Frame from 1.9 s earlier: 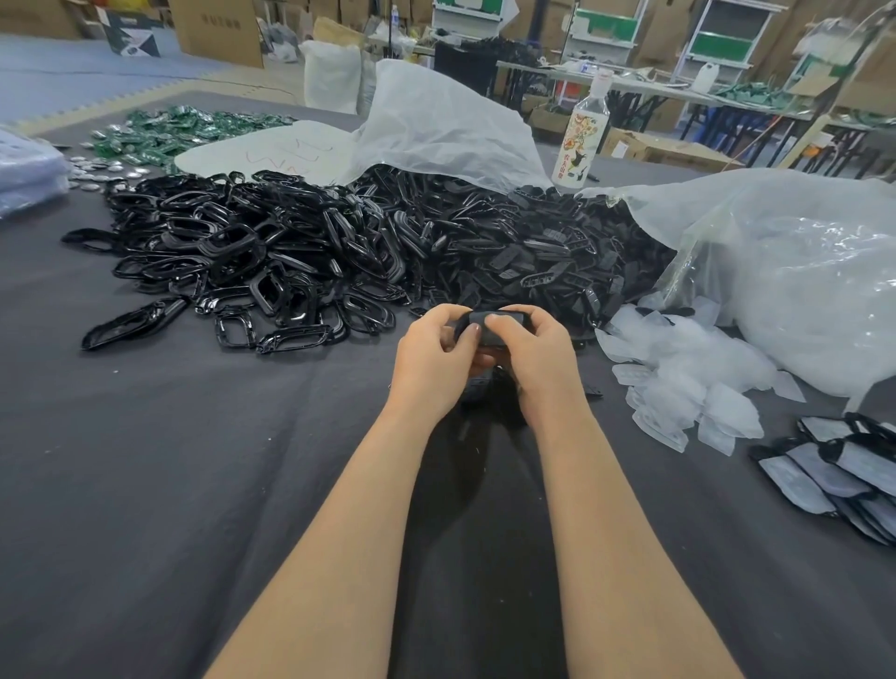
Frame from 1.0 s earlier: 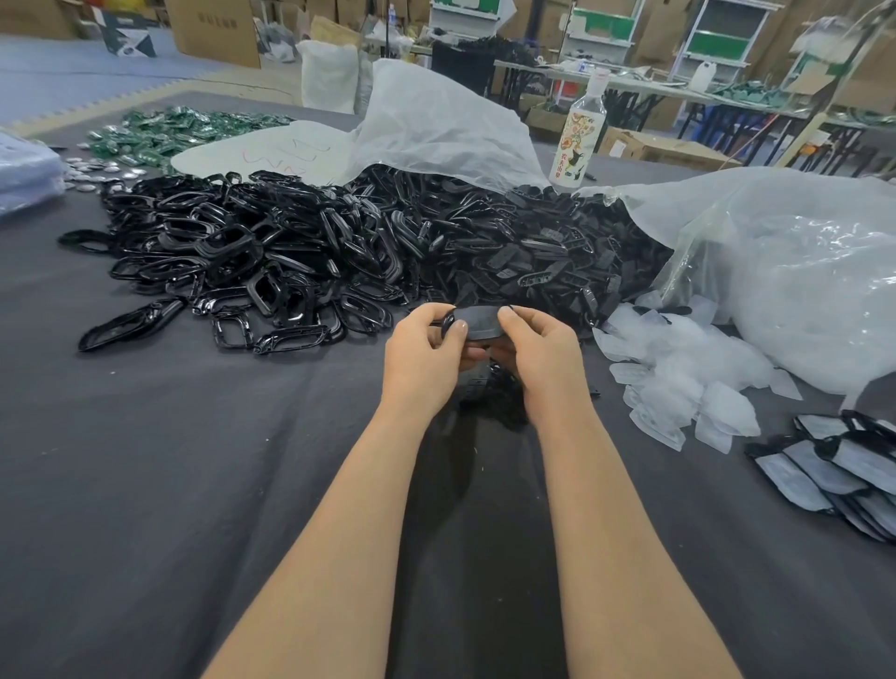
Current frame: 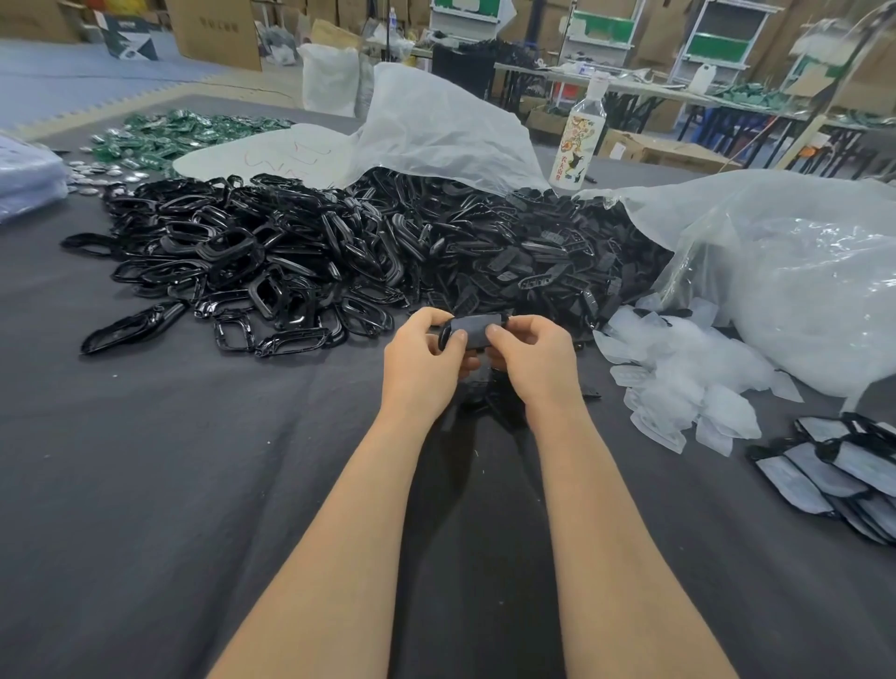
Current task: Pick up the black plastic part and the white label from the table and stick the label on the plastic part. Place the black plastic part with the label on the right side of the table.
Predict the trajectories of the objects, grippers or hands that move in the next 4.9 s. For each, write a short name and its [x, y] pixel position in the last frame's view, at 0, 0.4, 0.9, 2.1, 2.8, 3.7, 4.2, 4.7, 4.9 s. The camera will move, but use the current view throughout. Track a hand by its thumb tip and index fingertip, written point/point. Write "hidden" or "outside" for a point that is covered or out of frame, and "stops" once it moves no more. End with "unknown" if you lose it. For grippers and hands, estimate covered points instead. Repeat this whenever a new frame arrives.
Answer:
black plastic part with white label: [473, 332] [477, 328] [480, 322] [574, 326] outside hidden hidden hidden hidden
glossy black plastic frame: hidden hidden hidden hidden hidden hidden [386, 334] [459, 302] [466, 305]
left hand: [458, 329]/[459, 318] [464, 328]/[464, 324] [453, 331]/[454, 326] [545, 313]/[546, 311] [856, 419]/[834, 408] [355, 308]/[361, 286] [331, 302]/[335, 280] [403, 292]/[402, 286] [456, 302]/[464, 318]
right hand: [488, 326]/[494, 322] [489, 323]/[488, 319] [493, 323]/[492, 310] [590, 332]/[603, 329] outside [418, 324]/[407, 295] [378, 329]/[394, 326] [444, 316]/[461, 302] [467, 311]/[463, 307]

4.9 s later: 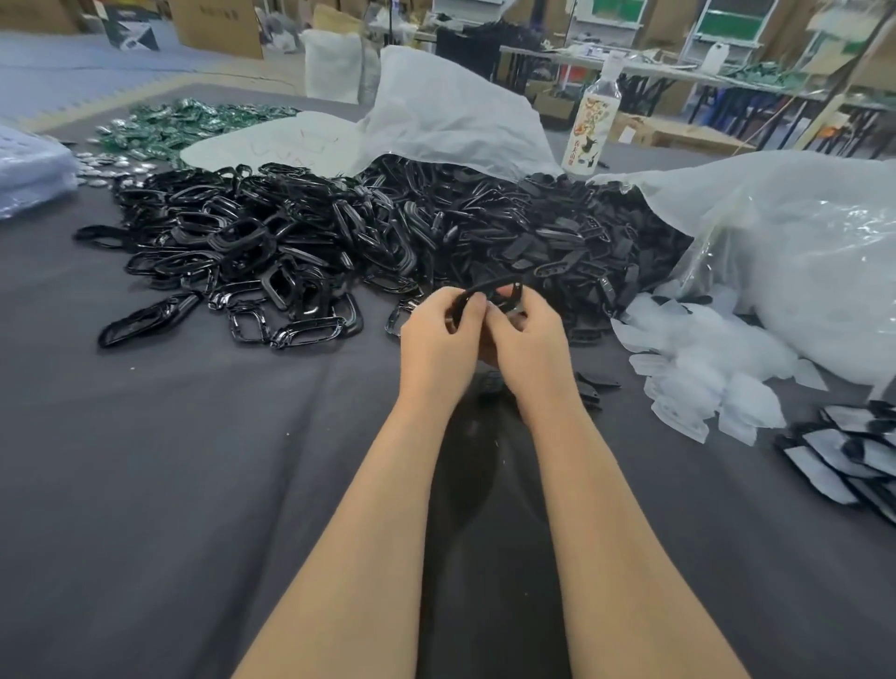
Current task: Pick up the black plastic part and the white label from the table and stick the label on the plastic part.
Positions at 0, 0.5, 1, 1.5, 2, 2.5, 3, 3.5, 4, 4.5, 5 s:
glossy black plastic frame: [484, 294] [413, 302] [426, 294] [460, 303] [460, 303] [468, 304] [488, 310] [493, 308] [471, 302] [487, 306] [490, 310]
black plastic insert: hidden hidden [460, 337] [487, 305] [493, 301] [488, 312] [496, 313] [494, 311] [475, 299] [490, 306] [494, 310]
left hand: [474, 292]/[482, 308] [394, 289]/[393, 293] [408, 297]/[412, 288] [441, 302]/[450, 293] [437, 307]/[441, 292] [445, 307]/[453, 294] [476, 313]/[478, 299] [468, 302]/[487, 298] [449, 307]/[451, 298] [452, 306]/[457, 293] [474, 306]/[476, 295]
right hand: [485, 300]/[481, 296] [466, 341]/[473, 307] [465, 326]/[475, 331] [506, 310]/[499, 294] [512, 306]/[498, 273] [515, 313]/[499, 300] [529, 301]/[520, 296] [515, 303]/[519, 289] [504, 299]/[501, 287] [521, 298]/[529, 284] [513, 297]/[512, 296]

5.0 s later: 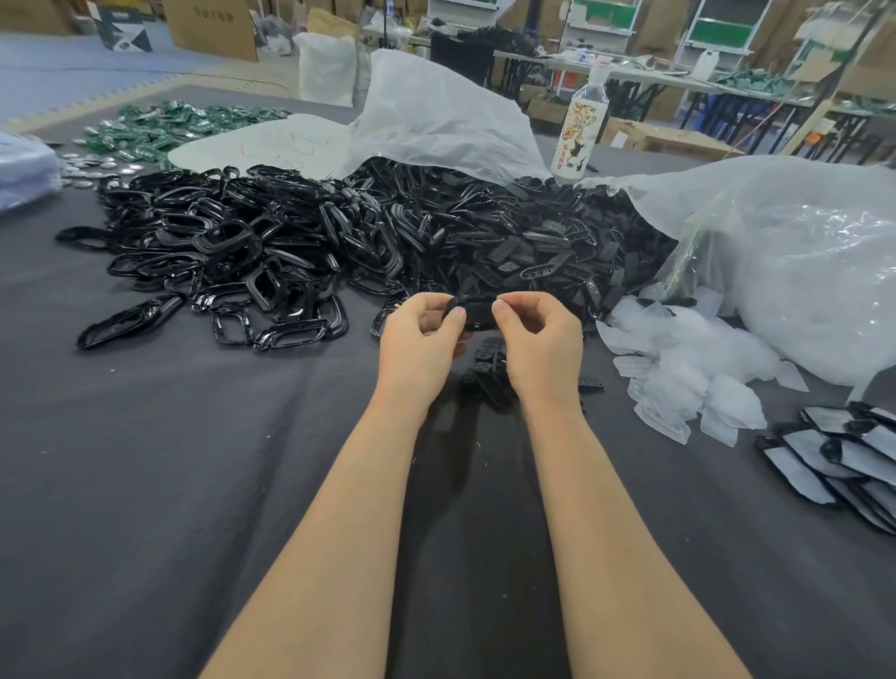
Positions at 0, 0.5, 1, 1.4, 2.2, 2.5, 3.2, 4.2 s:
glossy black plastic frame: [473, 312] [471, 316] [464, 319] [446, 317] [451, 313] [452, 314] [464, 307] [470, 310]
black plastic insert: [477, 312] [475, 316] [473, 319] [455, 317] [458, 313] [459, 314] hidden hidden
translucent white label: hidden hidden hidden hidden [525, 299] [511, 290] [475, 304] [476, 308]
left hand: [458, 309]/[460, 298] [462, 316]/[460, 302] [450, 320]/[448, 310] [436, 316]/[438, 306] [434, 310]/[427, 294] [436, 313]/[433, 299] [439, 302]/[452, 293] [457, 309]/[455, 294]
right hand: [497, 299]/[495, 299] [489, 308]/[493, 310] [515, 303]/[519, 303] [566, 335]/[596, 339] [537, 305]/[535, 308] [530, 292]/[519, 299] [491, 300]/[490, 297] [490, 300]/[491, 299]

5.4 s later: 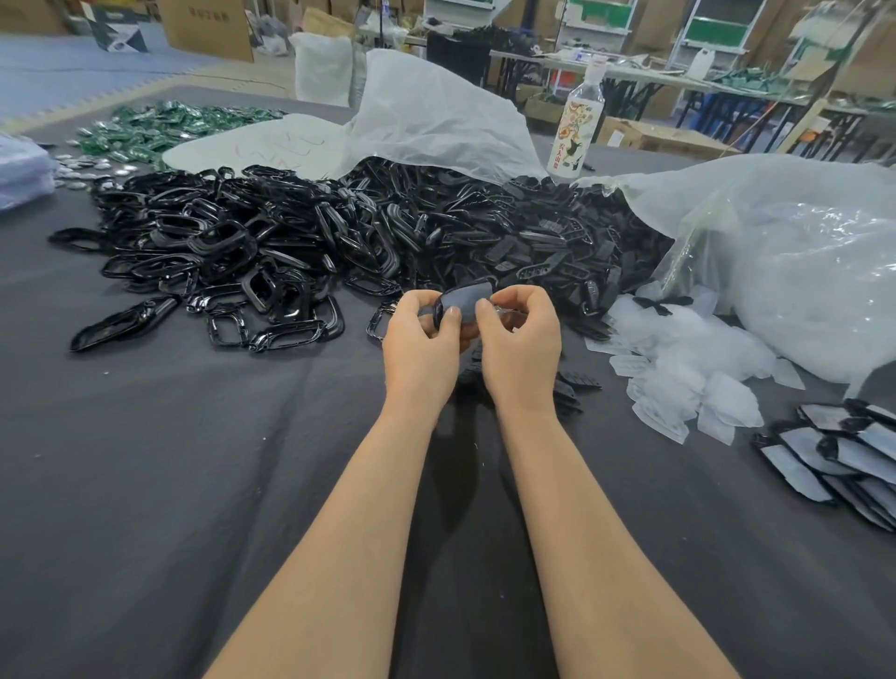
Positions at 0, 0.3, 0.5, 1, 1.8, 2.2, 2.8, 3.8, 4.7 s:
glossy black plastic frame: [463, 302] [466, 302] [465, 301] [460, 304] [456, 304] [453, 307] [467, 308] [468, 321] [469, 317]
translucent white label: [466, 301] [468, 301] [468, 300] [464, 301] [460, 301] [457, 304] [471, 307] [472, 319] [472, 315]
left hand: [451, 306]/[445, 291] [452, 308]/[447, 297] [453, 307]/[449, 296] [450, 309]/[448, 295] [446, 307]/[445, 297] [443, 308]/[444, 299] [454, 309]/[456, 300] [456, 320]/[457, 308] [456, 315]/[458, 307]
right hand: [484, 301]/[492, 298] [491, 297]/[498, 287] [488, 298]/[498, 286] [486, 299]/[487, 291] [474, 297]/[485, 293] [482, 297]/[476, 292] [496, 299]/[504, 295] [494, 310]/[490, 302] [488, 317]/[485, 315]

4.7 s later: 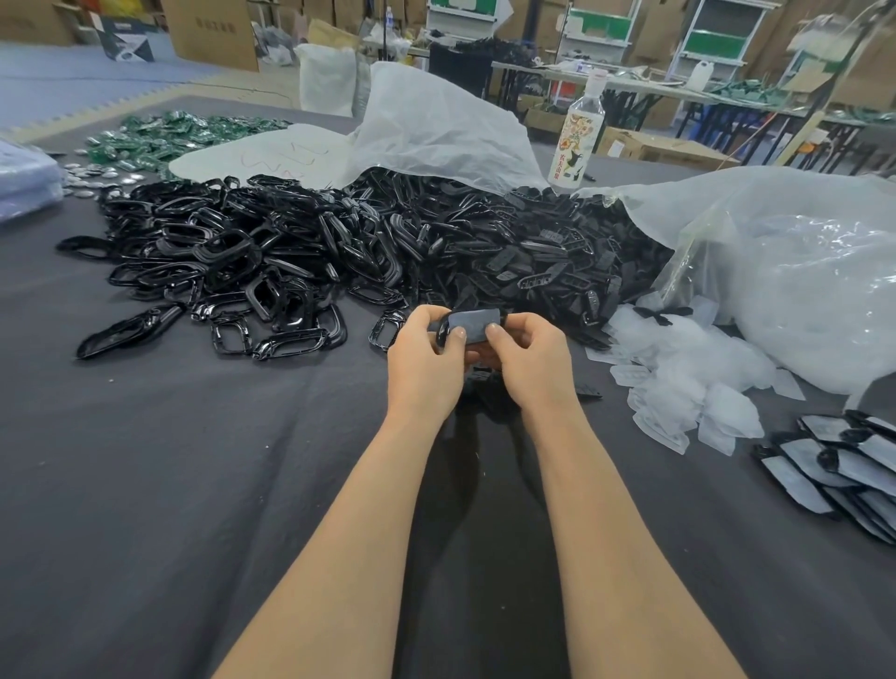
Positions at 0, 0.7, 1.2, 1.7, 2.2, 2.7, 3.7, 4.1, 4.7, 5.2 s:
glossy black plastic frame: [470, 326] [473, 326] [493, 330] [495, 327] [492, 328] [477, 322] [472, 328] [464, 329] [476, 326] [482, 329]
translucent white label: [473, 325] [477, 325] [494, 330] [502, 325] [492, 328] [481, 320] [478, 328] [470, 327] [479, 324] [484, 329]
left hand: [457, 324]/[460, 316] [458, 334]/[466, 316] [476, 339]/[475, 325] [478, 333]/[480, 324] [478, 335]/[476, 320] [462, 329]/[464, 311] [459, 315]/[459, 318] [457, 321]/[461, 313] [468, 324]/[462, 312] [461, 333]/[457, 317]
right hand: [488, 326]/[486, 324] [485, 336]/[487, 324] [487, 324]/[484, 322] [475, 325]/[482, 319] [505, 318]/[487, 318] [493, 327]/[494, 322] [476, 335]/[484, 324] [465, 337]/[474, 327] [482, 333]/[487, 324] [503, 333]/[496, 327]

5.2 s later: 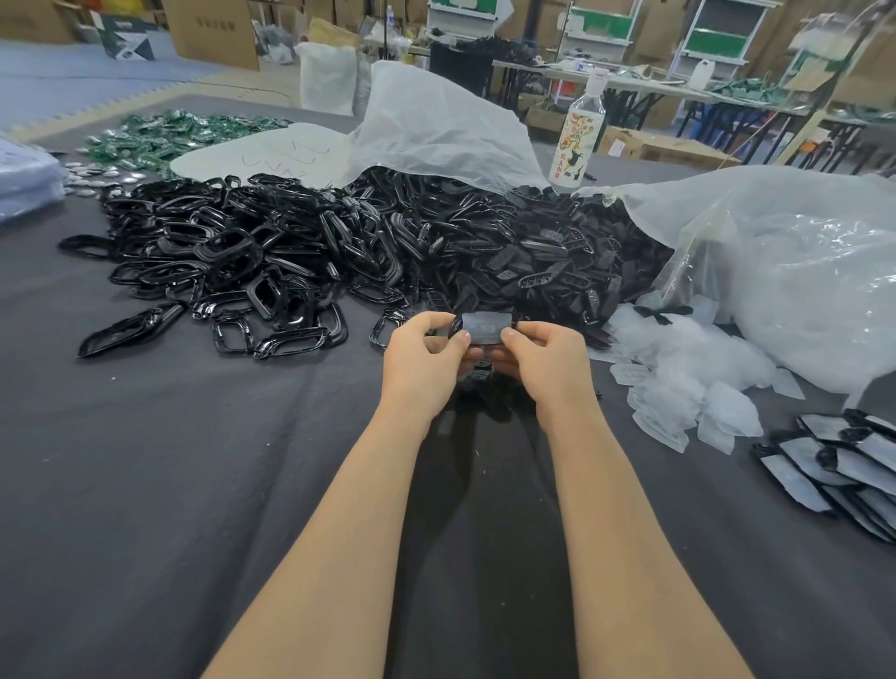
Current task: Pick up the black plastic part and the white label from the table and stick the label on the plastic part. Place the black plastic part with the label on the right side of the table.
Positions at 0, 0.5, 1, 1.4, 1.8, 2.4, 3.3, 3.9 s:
glossy black plastic frame: [483, 328] [480, 324] [478, 327] [494, 335] [769, 378] outside hidden hidden
translucent white label: [484, 328] [484, 323] [481, 327] [495, 335] [771, 378] outside hidden hidden
glossy black plastic frame: [384, 332] [384, 332] [384, 332] [384, 332] [384, 332] [390, 331] [400, 331] [406, 336]
left hand: [462, 332]/[458, 316] [470, 335]/[469, 319] [467, 332]/[476, 323] [475, 330]/[479, 331] [746, 356]/[738, 357] [873, 408]/[842, 399] [355, 313]/[365, 298] [394, 323]/[380, 318]
right hand: [503, 332]/[497, 326] [488, 335]/[494, 325] [500, 323]/[500, 322] [510, 331]/[517, 320] [792, 379]/[795, 387] outside [411, 336]/[405, 311] [425, 341]/[406, 343]

